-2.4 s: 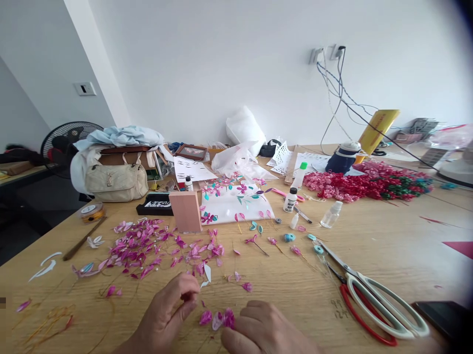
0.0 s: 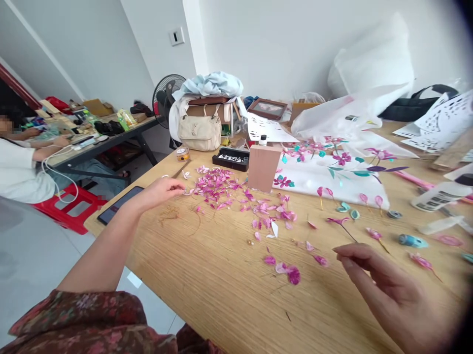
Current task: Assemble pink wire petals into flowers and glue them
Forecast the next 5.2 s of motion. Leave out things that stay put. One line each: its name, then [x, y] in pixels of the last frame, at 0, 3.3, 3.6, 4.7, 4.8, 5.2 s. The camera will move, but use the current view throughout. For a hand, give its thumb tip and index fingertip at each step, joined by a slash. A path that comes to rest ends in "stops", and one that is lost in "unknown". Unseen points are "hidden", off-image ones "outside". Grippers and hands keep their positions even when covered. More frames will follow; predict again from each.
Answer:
thin gold wire piece: [186, 194] [305, 274] [308, 275] [342, 258] [345, 257] [352, 253]
left hand: [185, 192]/[186, 194] [314, 278]/[306, 286] [325, 287]/[300, 288] [268, 199]/[266, 200] [268, 196]/[266, 196] [270, 191]/[268, 192]

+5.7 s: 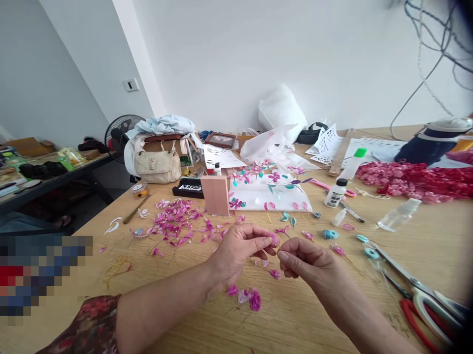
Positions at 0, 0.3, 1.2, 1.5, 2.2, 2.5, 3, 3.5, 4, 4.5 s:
light pink wire petal: [274, 239] [275, 239] [273, 249] [267, 244] [231, 213] [252, 236] [269, 251] [264, 260] [269, 265] [267, 259]
thin gold wire piece: [279, 250] [279, 250] [278, 259] [272, 254] [301, 275] [298, 274] hidden hidden hidden hidden
left hand: [276, 239]/[277, 241] [275, 241]/[280, 239] [268, 240]/[271, 251] [265, 237]/[268, 247] [230, 214]/[232, 210] [252, 234]/[254, 232] [267, 242]/[271, 247] [269, 255]/[260, 266] [270, 252]/[265, 262] [275, 256]/[261, 268]
right hand: [276, 251]/[284, 263] [275, 250]/[285, 262] [279, 260]/[281, 266] [276, 262]/[270, 257] [321, 291]/[322, 298] [286, 255]/[285, 256] [268, 255]/[267, 267] [265, 261]/[276, 282] [269, 265]/[280, 285] unknown

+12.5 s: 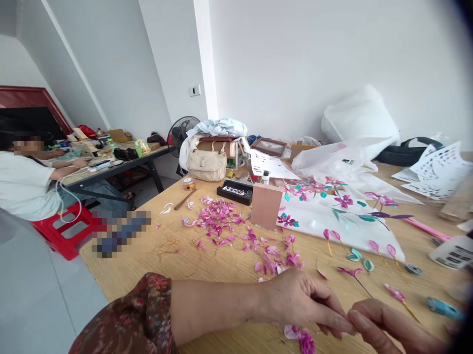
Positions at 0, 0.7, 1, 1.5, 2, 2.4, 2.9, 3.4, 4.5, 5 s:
light pink wire petal: hidden [348, 317] [352, 321] [350, 320] [352, 320] [354, 325] [354, 325] [355, 324] [352, 323] [348, 318]
left hand: [369, 341]/[352, 338] [368, 334]/[348, 330] [376, 342]/[350, 336] [368, 334]/[346, 329] [366, 331]/[353, 334] [373, 338]/[345, 333] [364, 330]/[345, 329] [369, 335]/[348, 331] [372, 338]/[346, 334] [364, 330]/[347, 333]

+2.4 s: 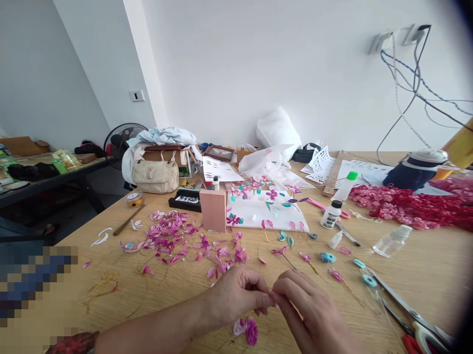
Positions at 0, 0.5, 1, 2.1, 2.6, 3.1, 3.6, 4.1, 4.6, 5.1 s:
light pink wire petal: [274, 298] [275, 298] [274, 297] [274, 297] [271, 294] [269, 280] [272, 284] [265, 280] [268, 290] [268, 285]
left hand: [284, 303]/[271, 308] [280, 299]/[271, 304] [281, 302]/[272, 305] [284, 303]/[271, 308] [280, 299]/[272, 307] [273, 283]/[272, 294] [273, 283]/[268, 295] [266, 273]/[264, 285] [271, 283]/[261, 295] [267, 270]/[265, 290]

